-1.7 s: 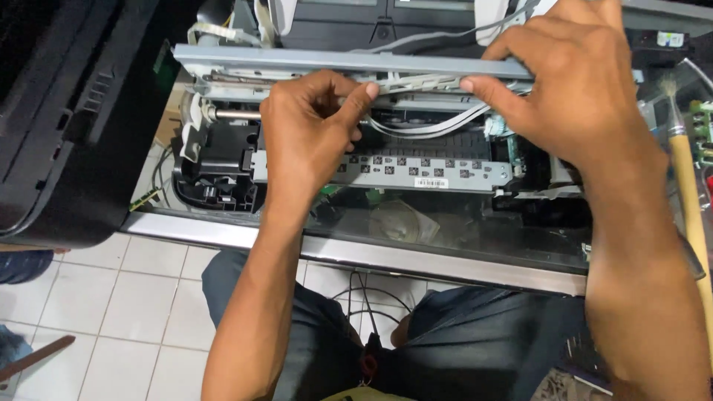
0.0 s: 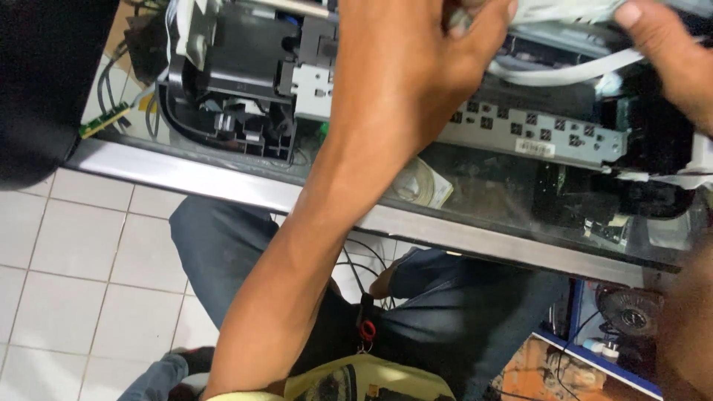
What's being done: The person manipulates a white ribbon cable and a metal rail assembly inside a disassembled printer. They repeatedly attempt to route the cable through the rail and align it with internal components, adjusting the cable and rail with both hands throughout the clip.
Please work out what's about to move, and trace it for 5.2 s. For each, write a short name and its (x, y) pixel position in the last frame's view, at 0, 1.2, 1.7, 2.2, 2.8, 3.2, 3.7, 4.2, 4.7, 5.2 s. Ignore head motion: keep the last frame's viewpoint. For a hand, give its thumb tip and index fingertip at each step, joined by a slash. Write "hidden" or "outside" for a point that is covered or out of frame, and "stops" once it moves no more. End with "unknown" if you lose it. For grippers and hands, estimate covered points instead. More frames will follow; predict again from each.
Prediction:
white flat ribbon cable: (551, 76) (534, 62) (557, 52) (555, 50) (559, 47) (546, 55) (546, 54) (555, 58) (560, 56) (555, 65)
left hand: (504, 2)/(464, 33) outside outside outside outside outside outside outside outside outside
right hand: (632, 1)/outside outside (615, 25)/outside (626, 32)/outside (679, 10)/outside (662, 21)/outside (683, 27)/outside (693, 26)/outside (692, 29)/outside (662, 31)/outside

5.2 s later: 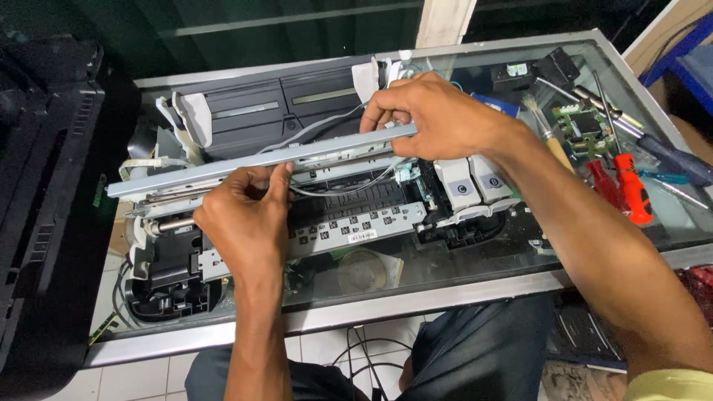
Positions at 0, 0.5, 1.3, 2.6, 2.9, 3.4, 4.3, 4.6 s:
left hand: (289, 160)/(278, 172) (287, 161)/(274, 171) (289, 161)/(282, 176) (285, 170)/(284, 182) (283, 169)/(285, 181) (289, 167)/(279, 176) (285, 176)/(278, 181) (279, 178)/(270, 180)
right hand: (397, 149)/(370, 135) (396, 148)/(367, 132) (382, 130)/(366, 134) (369, 129)/(371, 136) (364, 124)/(377, 135) (361, 124)/(383, 138) (390, 152)/(375, 139) (393, 149)/(377, 133)

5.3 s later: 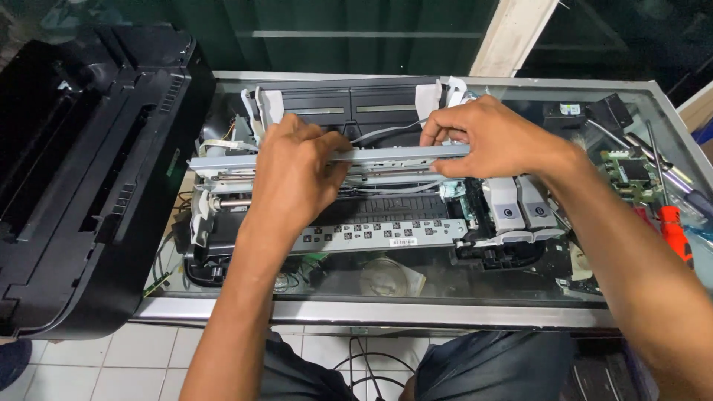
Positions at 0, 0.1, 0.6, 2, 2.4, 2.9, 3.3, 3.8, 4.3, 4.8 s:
white flat ribbon cable: (388, 190) (391, 192) (395, 191) (399, 192) (409, 195) (412, 191) (412, 191) (422, 188) (419, 181) (418, 184)
left hand: (342, 167)/(348, 154) (344, 167)/(351, 155) (361, 167)/(366, 142) (367, 167)/(364, 153) (391, 165)/(402, 148) (394, 165)/(409, 151) (396, 166)/(408, 145) stops
right hand: (440, 172)/(434, 159) (432, 169)/(432, 159) (427, 165)/(439, 161) (426, 164)/(435, 157) (434, 164)/(434, 154) (448, 159)/(436, 154) (461, 162)/(439, 148) (459, 166)/(428, 144) (454, 167)/(440, 144) (454, 164)/(441, 145)

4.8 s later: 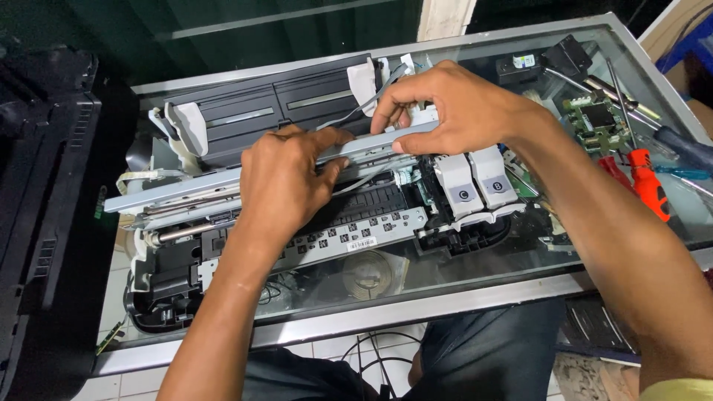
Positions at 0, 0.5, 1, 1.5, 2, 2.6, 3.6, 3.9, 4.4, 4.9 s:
white flat ribbon cable: (363, 178) (361, 187) (356, 187) (363, 183) (324, 195) (313, 193) (305, 199) (301, 198) (295, 196) (308, 202)
left hand: (342, 161)/(346, 134) (345, 160)/(350, 136) (329, 165)/(340, 132) (336, 160)/(344, 136) (271, 191)/(278, 121) (250, 192)/(268, 151) (262, 181)/(272, 164) (257, 176)/(275, 162) (251, 178)/(272, 161) (268, 199)/(278, 155)
right hand: (396, 151)/(379, 133) (396, 155)/(377, 135) (399, 150)/(377, 134) (392, 153)/(377, 137) (349, 160)/(348, 138) (336, 160)/(346, 135) (310, 160)/(320, 157) (306, 161)/(323, 157) (306, 165)/(328, 155) (320, 168)/(317, 149)

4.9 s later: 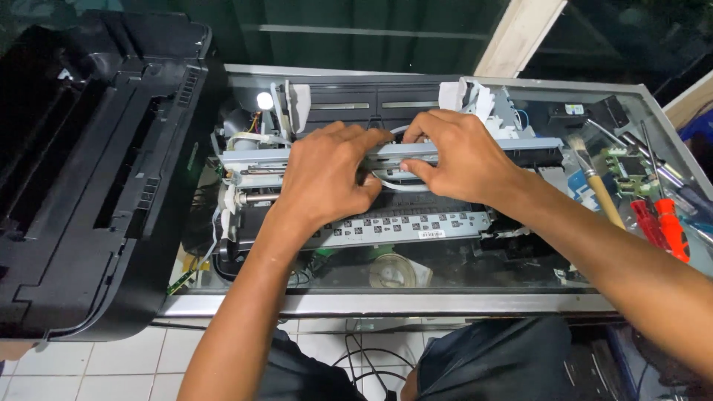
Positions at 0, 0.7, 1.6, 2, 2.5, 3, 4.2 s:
white flat ribbon cable: (397, 187) (426, 169) (416, 182) (414, 178) (416, 171) (423, 171) (433, 174)
left hand: (371, 176)/(387, 140) (382, 157)/(399, 139) (362, 174)/(398, 137) (367, 173)/(399, 137) (359, 165)/(395, 136) (367, 164)/(395, 135) (385, 170)/(398, 142)
right hand: (406, 160)/(408, 144) (479, 161)/(480, 129) (431, 219)/(475, 158) (429, 208)/(466, 153) (432, 209)/(462, 155) (436, 210)/(462, 157) (488, 135)/(486, 142)

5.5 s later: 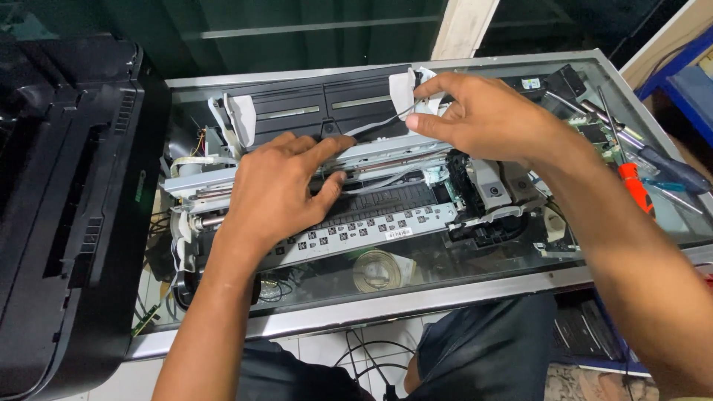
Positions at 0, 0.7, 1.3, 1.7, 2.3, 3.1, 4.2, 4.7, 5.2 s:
left hand: (333, 173)/(347, 138) (321, 180)/(348, 136) (316, 170)/(346, 137) (315, 172)/(346, 139) (314, 165)/(342, 138) (321, 187)/(339, 148) (321, 187)/(341, 149) (323, 184)/(342, 145) (327, 182)/(346, 149)
right hand: (409, 125)/(416, 103) (420, 130)/(421, 109) (429, 139)/(427, 110) (433, 141)/(430, 111) (437, 143)/(433, 111) (426, 144)/(431, 111) (430, 145)/(432, 118) (454, 146)/(447, 127) (412, 243)/(409, 206)

